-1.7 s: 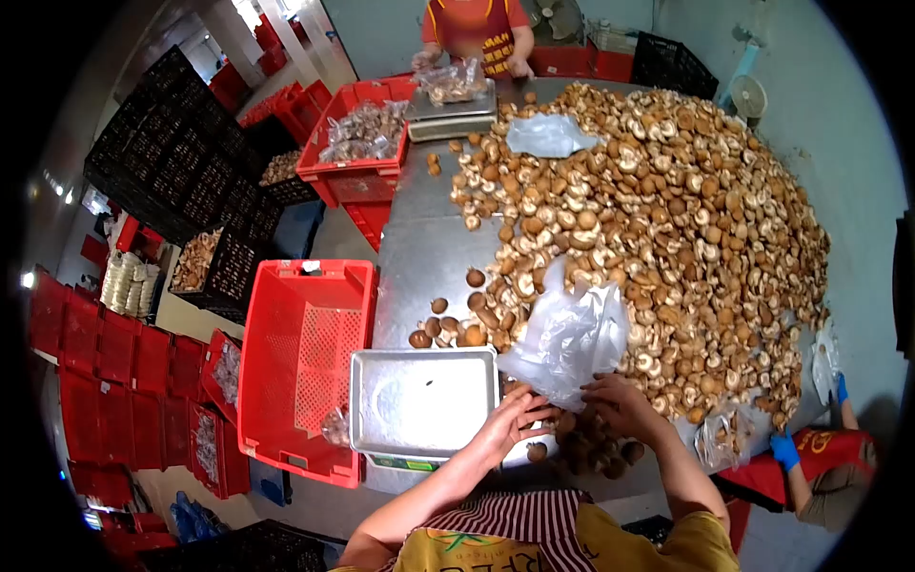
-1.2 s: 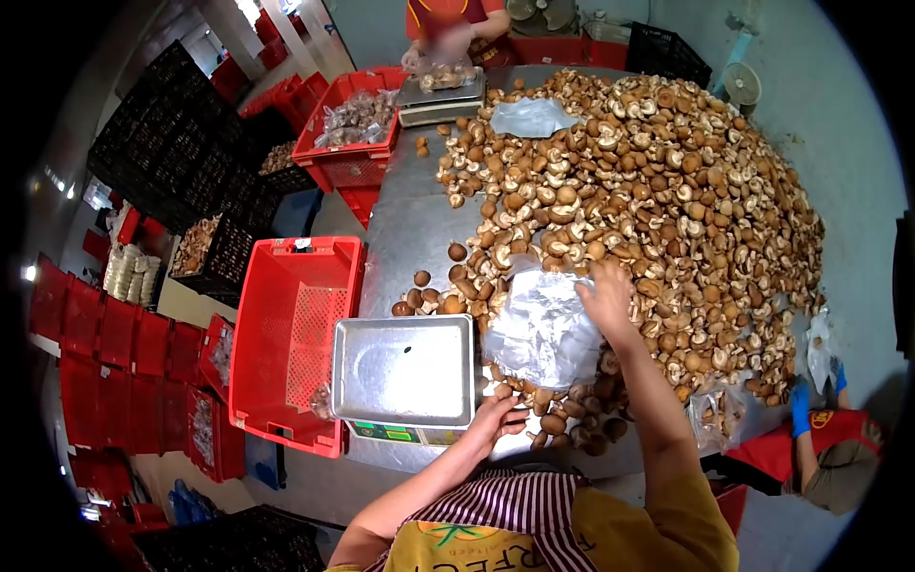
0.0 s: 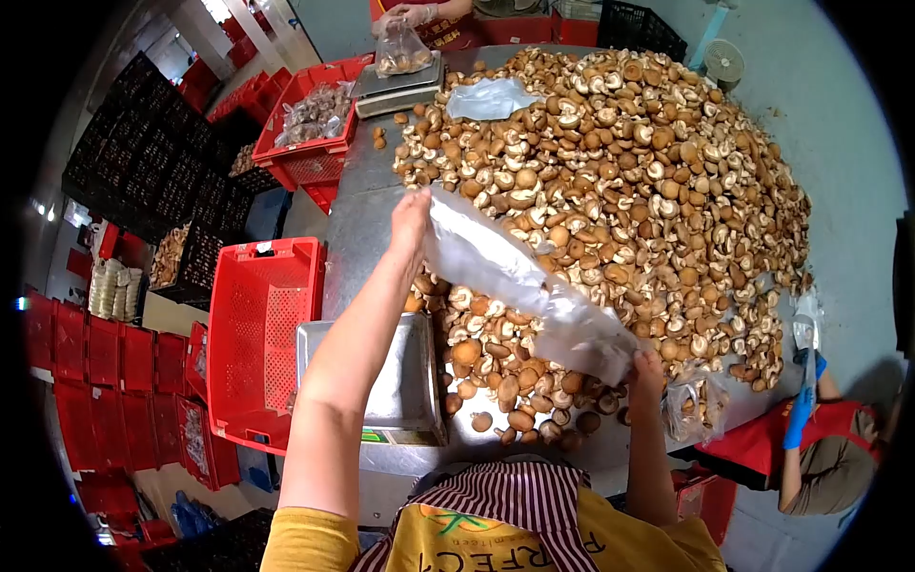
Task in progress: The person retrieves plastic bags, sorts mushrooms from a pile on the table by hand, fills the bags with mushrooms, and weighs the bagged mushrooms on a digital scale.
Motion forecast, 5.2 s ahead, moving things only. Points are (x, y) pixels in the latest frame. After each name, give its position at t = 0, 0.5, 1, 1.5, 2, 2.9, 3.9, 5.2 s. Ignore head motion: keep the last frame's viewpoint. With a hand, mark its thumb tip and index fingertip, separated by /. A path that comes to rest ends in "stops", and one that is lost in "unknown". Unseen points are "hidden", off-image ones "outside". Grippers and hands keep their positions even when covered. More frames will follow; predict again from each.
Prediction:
single clear plastic bag: (586, 336) (611, 347) (548, 407) (494, 468) (469, 497) (412, 494) (420, 519) (465, 506)
left hand: (427, 193)/(430, 200) (412, 228)/(393, 221) (539, 439)/(543, 414) (484, 491)/(479, 484) (440, 496)/(428, 465) (399, 499)/(400, 496) (386, 496)/(386, 493) (423, 484)/(426, 494)
right hand: (638, 351)/(636, 349) (642, 383)/(629, 374) (565, 423)/(560, 418) (499, 477)/(497, 469) (506, 477)/(503, 479) (491, 376)/(503, 366) (448, 495)/(454, 494) (548, 431)/(556, 429)

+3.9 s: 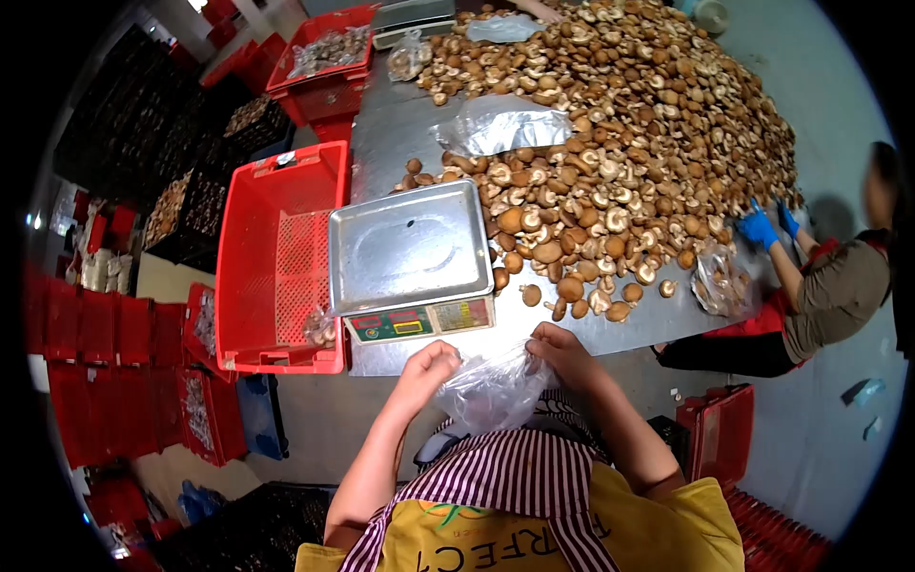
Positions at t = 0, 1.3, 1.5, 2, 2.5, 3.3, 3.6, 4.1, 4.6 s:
single clear plastic bag: (493, 390) (532, 382) (514, 383) (497, 388) (495, 393) (553, 366) (536, 380) (533, 371) (559, 348)
left hand: (450, 366)/(451, 361) (483, 361)/(486, 374) (483, 362)/(485, 380) (467, 370)/(472, 385) (468, 376)/(471, 394) (514, 323)/(529, 335) (481, 336)/(496, 346) (478, 353)/(494, 363) (509, 332)/(524, 342)
right hand: (523, 352)/(528, 353) (607, 280)/(613, 281) (592, 255)/(603, 254) (602, 249)/(607, 246) (591, 234)/(592, 230) (585, 363)/(579, 362) (604, 299)/(602, 301) (563, 169)/(561, 161) (618, 178)/(613, 168)

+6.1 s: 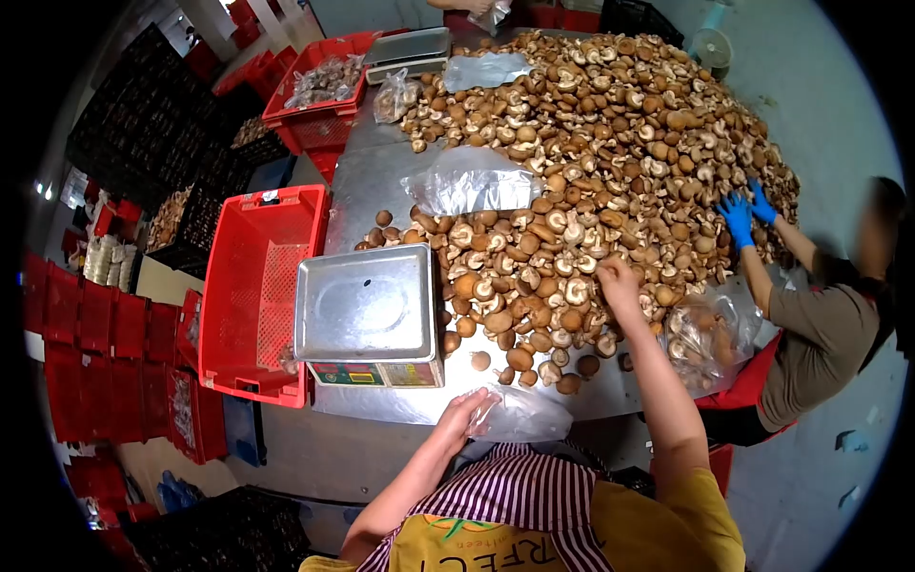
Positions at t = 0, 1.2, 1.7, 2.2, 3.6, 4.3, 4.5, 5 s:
single clear plastic bag: (520, 415) (527, 405) (532, 414) (540, 398) (536, 315) (540, 348) (543, 350) (555, 358)
left hand: (483, 390)/(494, 398) (495, 381)/(505, 387) (457, 388)/(481, 395) (472, 373)/(492, 371) (515, 282)/(517, 289) (474, 337)/(485, 335) (493, 332)/(483, 331) (493, 348)/(504, 351)
right hand: (599, 268)/(601, 270) (625, 424)/(629, 406) (612, 391)/(591, 395) (607, 375)/(593, 375) (551, 282)/(553, 280) (596, 341)/(593, 334) (594, 342)/(589, 336) (625, 336)/(614, 337)

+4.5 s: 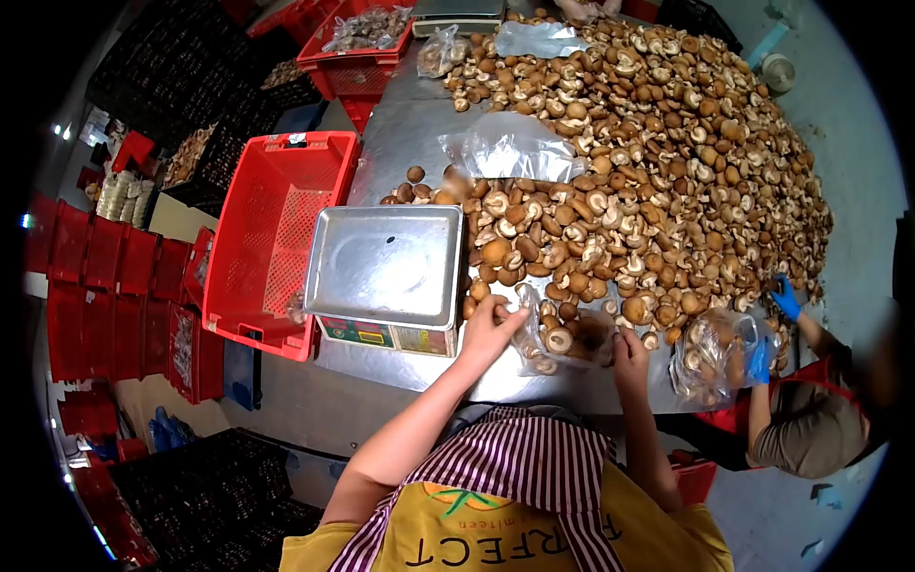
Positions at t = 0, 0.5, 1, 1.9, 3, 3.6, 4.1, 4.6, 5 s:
single clear plastic bag: (565, 337) (581, 351) (438, 303) (329, 284) (335, 255) (339, 260) (325, 261) (310, 264) (314, 265)
left hand: (519, 311)/(506, 308) (520, 332)/(530, 336) (344, 296)/(366, 289) (282, 297)/(285, 281) (285, 243)/(293, 250) (306, 289)/(305, 281) (302, 284)/(304, 275) (295, 287)/(301, 282) (294, 284)/(305, 281)
right hand: (617, 338)/(613, 331) (653, 341)/(642, 339) (568, 320)/(556, 310) (470, 278)/(474, 260) (541, 323)/(539, 319) (500, 318)/(508, 304) (489, 301)/(508, 292) (480, 279)/(502, 273) (424, 272)/(459, 245)

